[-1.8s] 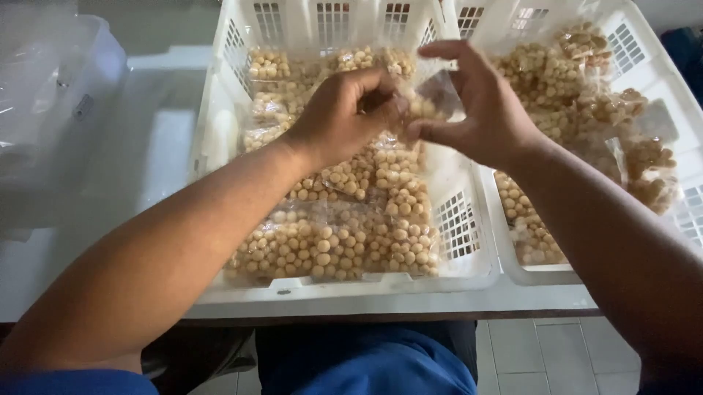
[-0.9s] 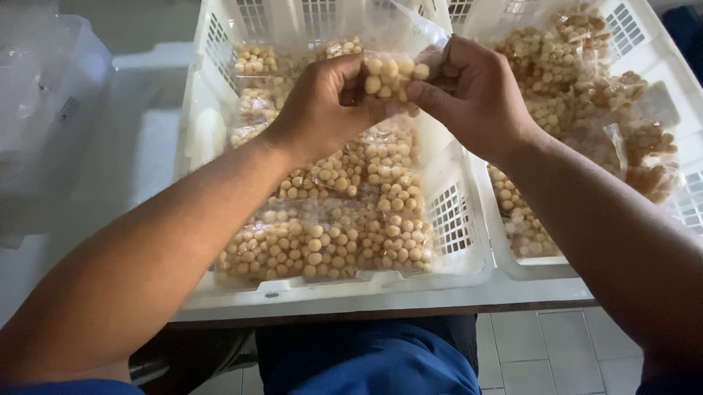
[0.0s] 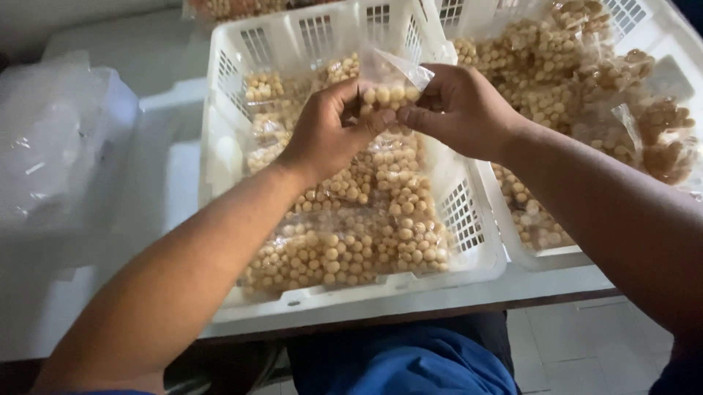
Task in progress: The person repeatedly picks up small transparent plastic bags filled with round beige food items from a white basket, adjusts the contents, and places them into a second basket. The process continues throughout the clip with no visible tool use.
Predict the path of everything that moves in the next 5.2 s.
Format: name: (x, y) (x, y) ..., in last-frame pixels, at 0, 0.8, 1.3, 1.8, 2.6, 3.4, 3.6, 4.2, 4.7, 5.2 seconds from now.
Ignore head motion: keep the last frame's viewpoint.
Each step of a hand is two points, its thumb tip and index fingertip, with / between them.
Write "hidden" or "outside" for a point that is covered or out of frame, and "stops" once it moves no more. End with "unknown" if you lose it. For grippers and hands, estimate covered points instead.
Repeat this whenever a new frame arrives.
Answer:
clear bag of beige balls: (390, 91) (387, 92) (384, 95) (276, 68) hidden hidden hidden (258, 117) stops
clear bag of beige balls: hidden hidden hidden hidden hidden hidden (487, 70) (372, 88) (375, 83) (379, 86)
left hand: (394, 117)/(394, 102) (387, 120)/(375, 114) (388, 124)/(386, 106) (266, 74)/(260, 30) (269, 121)/(295, 104) (298, 92)/(294, 45) (318, 90)/(315, 52) (390, 110)/(374, 117) (382, 107)/(381, 103) (379, 104)/(367, 112)
right hand: (394, 117)/(399, 107) (404, 107)/(406, 80) (396, 123)/(401, 111) (400, 115)/(394, 92) (486, 114)/(495, 125) (493, 124)/(479, 119) (513, 56)/(511, 65) (391, 91)/(408, 34) (382, 103)/(410, 110) (396, 97)/(407, 107)

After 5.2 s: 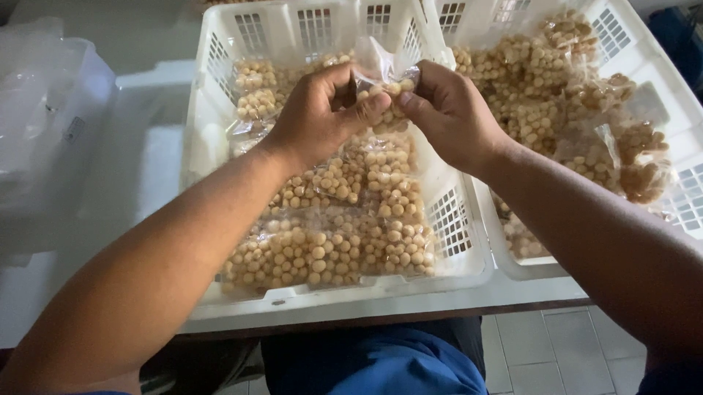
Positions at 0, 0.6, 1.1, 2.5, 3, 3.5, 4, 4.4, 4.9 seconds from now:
clear bag of beige balls: (384, 83) (381, 88) (371, 77) (270, 84) (281, 68) (271, 80) (261, 91) (252, 101) (252, 101)
clear bag of beige balls: hidden hidden hidden hidden hidden hidden hidden (457, 29) (387, 84)
left hand: (387, 102)/(372, 109) (385, 115)/(376, 106) (386, 105)/(375, 98) (271, 60)/(244, 26) (276, 84)/(274, 112) (284, 108)/(294, 86) (295, 101)/(303, 52) (364, 91)/(367, 61) (374, 109)/(363, 101)
right hand: (400, 97)/(409, 108) (395, 97)/(403, 86) (386, 97)/(410, 79) (407, 97)/(402, 80) (477, 84)/(482, 95) (444, 145)/(442, 133) (458, 125)/(464, 127) (455, 38)/(461, 7) (381, 97)/(414, 94)

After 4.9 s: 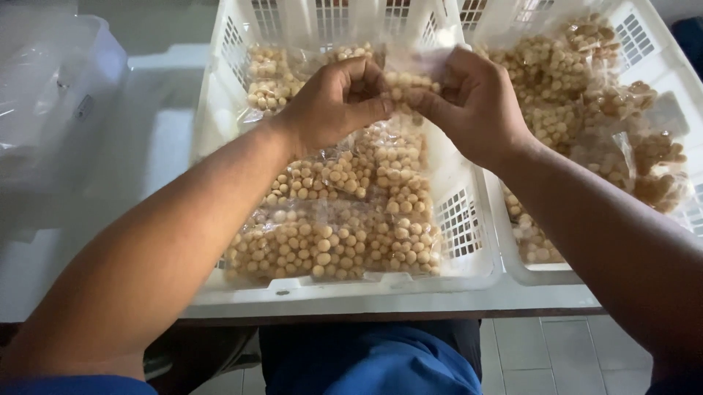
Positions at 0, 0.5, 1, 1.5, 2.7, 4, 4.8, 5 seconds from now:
clear bag of beige balls: (410, 83) (405, 83) (399, 81) (397, 81) (395, 79) hidden hidden hidden
clear bag of beige balls: hidden hidden hidden hidden hidden hidden (497, 86) (491, 50)
left hand: (395, 109)/(384, 100) (399, 102)/(397, 95) (396, 110)/(392, 96) (396, 102)/(387, 99) (370, 63)/(394, 96) (237, 116)/(248, 132) (317, 100)/(315, 98) (363, 94)/(351, 91)
right hand: (403, 97)/(437, 96) (399, 105)/(405, 94) (399, 103)/(410, 101) (403, 95)/(419, 82) (411, 86)/(414, 90) (509, 122)/(505, 131) (515, 79)/(508, 93) (524, 38)/(515, 25)

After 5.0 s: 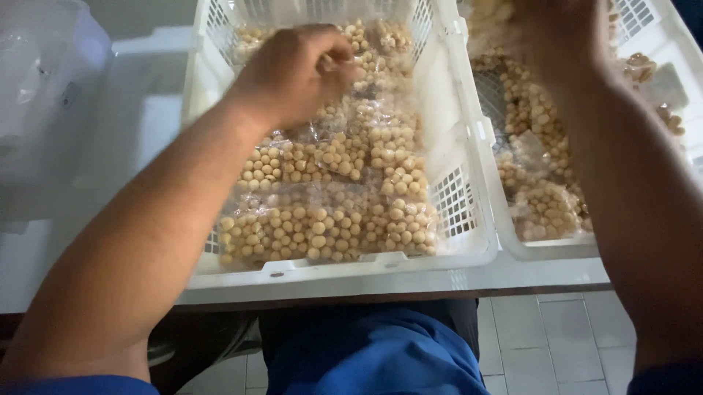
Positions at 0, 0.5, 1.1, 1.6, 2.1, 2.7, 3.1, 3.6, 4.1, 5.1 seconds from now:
clear bag of beige balls: (491, 22) (383, 54) (391, 58) (393, 58) (384, 55) (373, 47) (397, 53) (318, 59) hidden hidden
left hand: (359, 69)/(347, 67) (365, 77)/(375, 27) (392, 88)/(374, 31) (390, 78)/(377, 75) (387, 89)/(370, 71) (373, 67)/(354, 68) (384, 62)/(367, 52) (305, 78)/(295, 26) (252, 100)/(280, 95) (326, 69)/(314, 70)
right hand: (526, 8)/outside (420, 59)/(413, 56) (395, 73)/(411, 61) (390, 78)/(404, 70) (391, 76)/(414, 72) (391, 72)/(398, 79) (396, 71)/(397, 75) (401, 70)/(403, 32) (476, 35)/(472, 47) (512, 65)/(529, 70)

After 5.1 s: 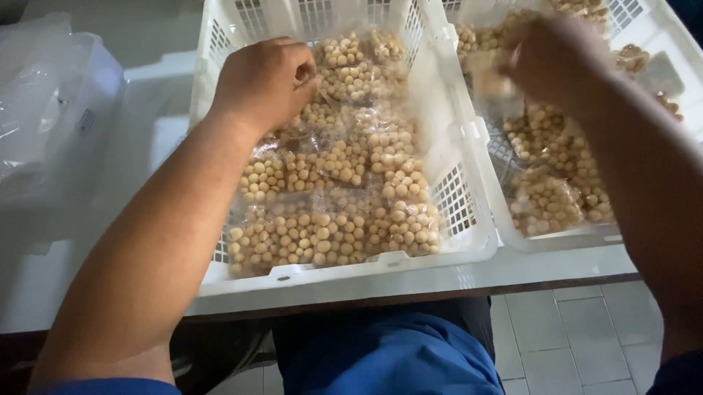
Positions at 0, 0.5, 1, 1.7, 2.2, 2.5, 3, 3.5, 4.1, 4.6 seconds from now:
clear bag of beige balls: (490, 75) (335, 32) (345, 55) (355, 55) stops
left hand: (316, 81)/(304, 83) (324, 32)/(359, 77) (355, 72)/(316, 98) (361, 86)/(363, 63) (362, 96)/(360, 66) (361, 93)/(355, 75) (355, 82)/(357, 72) (357, 79)/(358, 77) (354, 65)/(338, 83) (352, 62)/(350, 71)
right hand: (494, 65)/(512, 69) (376, 60)/(360, 38) (356, 80)/(381, 86) (361, 74)/(382, 76) (368, 73)/(376, 67) (366, 77)/(389, 75) (361, 77)/(370, 73) (356, 77)/(374, 81) (349, 81)/(352, 82) (353, 85)/(367, 80)

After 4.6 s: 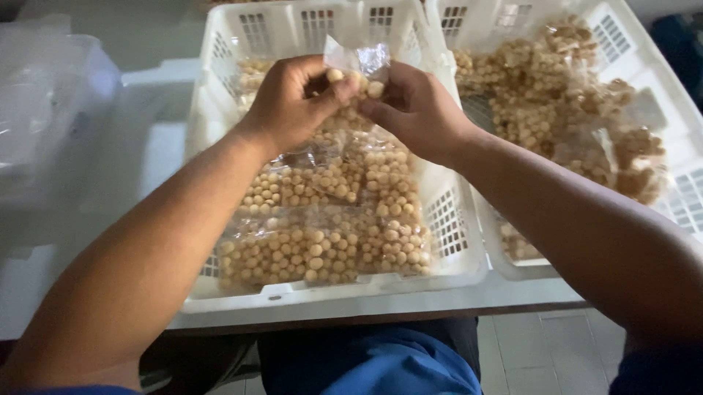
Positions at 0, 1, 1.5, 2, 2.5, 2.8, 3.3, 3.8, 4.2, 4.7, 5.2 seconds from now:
clear bag of beige balls: (357, 79) (364, 81) (357, 129) (357, 132) (359, 130) hidden hidden hidden hidden hidden hidden
clear bag of beige balls: hidden hidden hidden hidden (531, 160) (472, 65) (357, 82) (372, 70) (360, 79) (361, 99) (389, 137)
left hand: (358, 85)/(355, 92) (361, 94)/(358, 67) (328, 146)/(355, 142) (356, 145)/(366, 125) (366, 150)/(373, 126) (389, 145)/(392, 117) (354, 68)/(336, 71) (351, 75)/(337, 26) (358, 84)/(339, 92) (356, 83)/(357, 81) (383, 145)/(410, 131)
right hand: (357, 106)/(370, 101) (362, 99)/(369, 87) (484, 17)/outside (514, 224)/(504, 206) (540, 150)/(530, 159) (481, 60)/(486, 30) (372, 102)/(386, 103) (380, 79)/(400, 86) (377, 83)/(389, 92) (375, 89)/(387, 68) (459, 43)/(455, 42)

